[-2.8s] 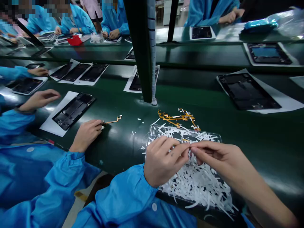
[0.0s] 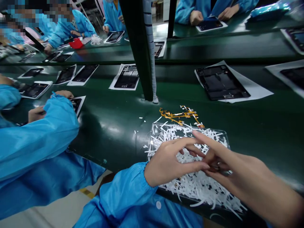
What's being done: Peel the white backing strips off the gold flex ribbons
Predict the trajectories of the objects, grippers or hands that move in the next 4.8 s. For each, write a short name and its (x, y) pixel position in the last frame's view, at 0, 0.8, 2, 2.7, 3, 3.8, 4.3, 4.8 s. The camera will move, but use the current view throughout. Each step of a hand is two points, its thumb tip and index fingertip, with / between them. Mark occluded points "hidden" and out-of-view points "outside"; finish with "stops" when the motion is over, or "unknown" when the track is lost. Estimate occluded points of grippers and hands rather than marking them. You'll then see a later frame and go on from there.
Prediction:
gold flex ribbon: (205, 163) (190, 147) (185, 138) (184, 140) (175, 136) (161, 136) (100, 126) (101, 123)
left hand: (210, 166)/(207, 150) (192, 152)/(194, 139) (182, 140)/(177, 135) (182, 144)/(182, 131) (169, 140)/(168, 129) (148, 137)/(150, 127) (89, 128)/(88, 125) (82, 135)/(86, 132)
right hand: (202, 164)/(193, 135) (203, 154)/(194, 134) (193, 151)/(197, 158) (189, 145)/(190, 145) (194, 147)/(196, 150) (189, 153)/(196, 158) (187, 113)/(192, 109) (165, 115)/(168, 118)

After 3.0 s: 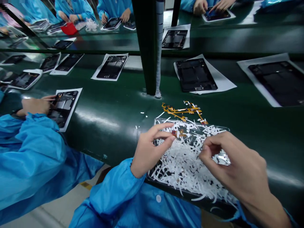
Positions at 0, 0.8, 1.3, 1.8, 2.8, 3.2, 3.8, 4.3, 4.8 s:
gold flex ribbon: (181, 134) (167, 133) (100, 121) (101, 119) (101, 119) (101, 119) hidden hidden hidden
gold flex ribbon: hidden hidden hidden hidden (176, 103) (188, 106) (201, 124) (211, 180) (199, 175)
left hand: (176, 138)/(175, 126) (154, 134)/(156, 124) (88, 123)/(87, 120) (81, 131)/(85, 128) (169, 115)/(172, 100) (179, 107)/(178, 104) (198, 125)/(201, 125) (205, 182)/(211, 182) (189, 171)/(194, 172)
right hand: (203, 146)/(204, 149) (198, 151)/(204, 157) (192, 109)/(197, 105) (169, 110)/(172, 114) (183, 104)/(180, 106) (198, 98)/(196, 106) (206, 131)/(199, 131) (221, 200)/(207, 182) (212, 190)/(204, 182)

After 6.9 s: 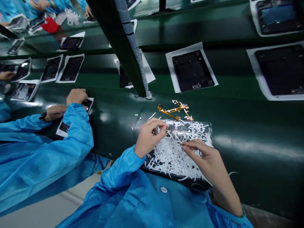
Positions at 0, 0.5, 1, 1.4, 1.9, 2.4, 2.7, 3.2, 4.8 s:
gold flex ribbon: (171, 132) (182, 140) (169, 143) (181, 142) (183, 144) (178, 145) (178, 141) (179, 142) (168, 136)
left hand: (166, 128)/(170, 128) (180, 143)/(179, 143) (171, 144)/(168, 147) (183, 146)/(183, 144) (181, 145)/(183, 146) (178, 146)/(180, 147) (175, 140)/(177, 142) (177, 143)/(176, 144) (160, 138)/(165, 124)
right hand: (183, 149)/(181, 147) (183, 149)/(180, 147) (212, 160)/(207, 138) (189, 151)/(182, 137) (190, 148)/(189, 147) (185, 146)/(183, 146) (183, 148)/(181, 148) (184, 144)/(182, 142) (186, 146)/(189, 151)

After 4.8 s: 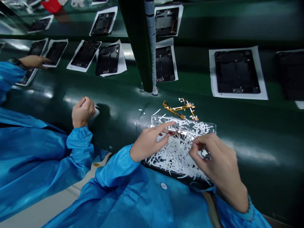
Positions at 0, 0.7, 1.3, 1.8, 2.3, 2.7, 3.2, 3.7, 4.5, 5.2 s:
gold flex ribbon: (178, 134) (129, 113) (102, 101) hidden hidden hidden hidden hidden hidden hidden
gold flex ribbon: hidden (172, 110) (170, 108) (176, 121) (181, 134) (184, 138) (184, 135) (180, 133) (185, 139) (187, 139)
right hand: (192, 144)/(195, 149) (177, 113)/(179, 113) (173, 113)/(176, 112) (182, 123)/(182, 125) (186, 140)/(181, 137) (186, 142)/(183, 141) (187, 140)/(184, 139) (184, 140)/(179, 135) (188, 143)/(186, 142) (191, 143)/(189, 142)

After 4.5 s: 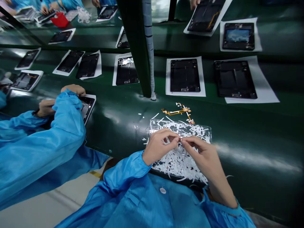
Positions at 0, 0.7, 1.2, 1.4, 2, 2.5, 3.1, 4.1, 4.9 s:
gold flex ribbon: (181, 139) (183, 139) (180, 142) (177, 134) (182, 140) (180, 141) (172, 139) (186, 139) (182, 137)
left hand: (176, 140)/(180, 138) (177, 139)/(178, 139) (176, 135)/(180, 136) (170, 131)/(174, 132) (179, 140)/(181, 138) (178, 141)/(179, 140) (173, 139)/(168, 143) (186, 143)/(185, 143) (183, 140)/(183, 142)
right hand: (183, 143)/(181, 142) (186, 143)/(184, 143) (185, 144)/(183, 144) (183, 147)/(181, 147) (184, 144)/(180, 142) (180, 144)/(177, 143) (216, 150)/(216, 127) (190, 143)/(190, 141) (187, 138)/(187, 139)

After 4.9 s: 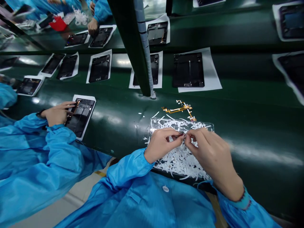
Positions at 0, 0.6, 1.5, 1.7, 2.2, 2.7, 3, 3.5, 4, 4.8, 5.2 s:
gold flex ribbon: (183, 135) (183, 130) (178, 132) (175, 134) (108, 111) (109, 112) (109, 112) hidden hidden hidden hidden
gold flex ribbon: hidden hidden hidden hidden (173, 109) (172, 105) (189, 96) (177, 122) (184, 127) (181, 130) (184, 131)
left hand: (184, 138)/(184, 140) (181, 131)/(182, 136) (178, 135)/(182, 140) (171, 135)/(173, 139) (81, 121)/(83, 130) (104, 122)/(106, 123) (124, 121)/(128, 118) (175, 127)/(175, 120) (181, 129)/(182, 127) (176, 129)/(179, 129) (180, 133)/(184, 129)
right hand: (189, 136)/(188, 137) (186, 139)/(186, 142) (183, 135)/(182, 135) (190, 136)/(190, 138) (181, 113)/(182, 112) (172, 109)/(174, 110) (191, 94)/(190, 93) (180, 127)/(178, 127) (187, 131)/(187, 130) (185, 134)/(182, 133) (186, 135)/(184, 134)

